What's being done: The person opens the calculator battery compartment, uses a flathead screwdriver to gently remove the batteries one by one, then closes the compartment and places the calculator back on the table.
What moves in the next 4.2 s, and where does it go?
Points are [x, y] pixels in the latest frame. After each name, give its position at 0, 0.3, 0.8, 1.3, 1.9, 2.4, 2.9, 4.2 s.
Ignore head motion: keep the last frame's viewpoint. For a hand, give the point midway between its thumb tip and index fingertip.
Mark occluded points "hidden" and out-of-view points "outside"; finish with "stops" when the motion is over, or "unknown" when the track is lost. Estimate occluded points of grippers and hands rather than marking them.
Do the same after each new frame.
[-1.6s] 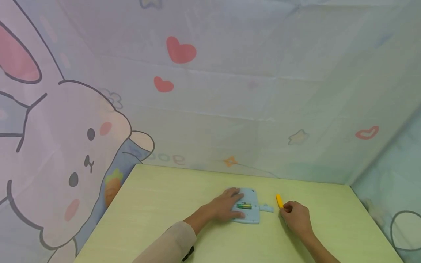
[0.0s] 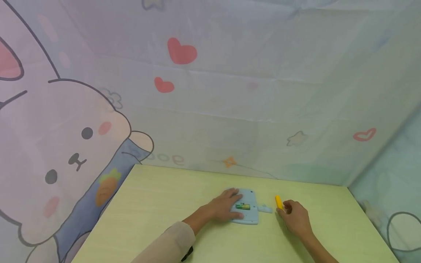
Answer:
right hand: [275, 202] [272, 200] [270, 199] [269, 197] [265, 197] [261, 196] [256, 197] [244, 200]

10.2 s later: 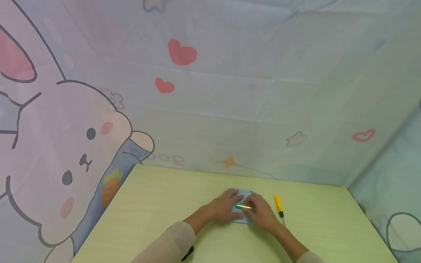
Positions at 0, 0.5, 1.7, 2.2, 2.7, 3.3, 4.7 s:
green batteries: [244, 207] [244, 209] [252, 204] [256, 204] [258, 206] [260, 207] [262, 210]
right hand: [240, 202] [241, 205] [247, 200] [251, 201] [253, 202] [255, 202] [257, 205]

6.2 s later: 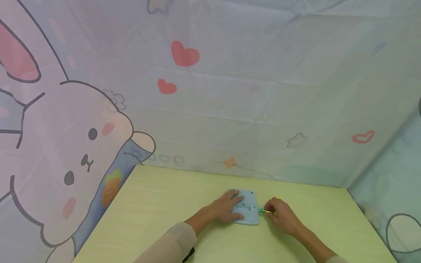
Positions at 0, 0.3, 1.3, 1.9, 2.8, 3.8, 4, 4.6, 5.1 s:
green batteries: [266, 211] [265, 216] [265, 220] stops
right hand: [262, 207] [261, 212] [261, 215] stops

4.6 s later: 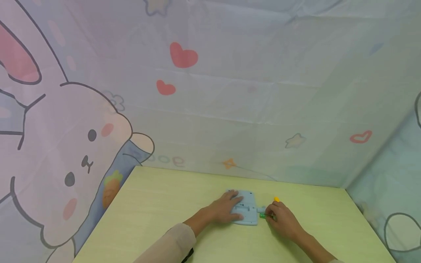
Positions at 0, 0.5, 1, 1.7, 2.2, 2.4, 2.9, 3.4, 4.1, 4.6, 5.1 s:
right hand: [262, 212] [262, 212] [262, 213] [261, 214] [261, 213] [261, 213] [260, 213] [259, 213] [260, 212] [259, 205] [259, 198]

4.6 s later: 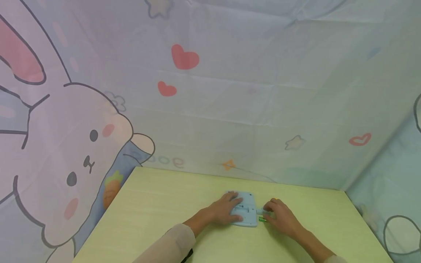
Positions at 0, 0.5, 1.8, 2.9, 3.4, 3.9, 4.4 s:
light blue battery cover: [262, 211] [262, 211] [262, 208] [261, 205] [261, 204] [260, 203] [258, 201]
right hand: [259, 208] [259, 201] [257, 202] [257, 201] [258, 200] stops

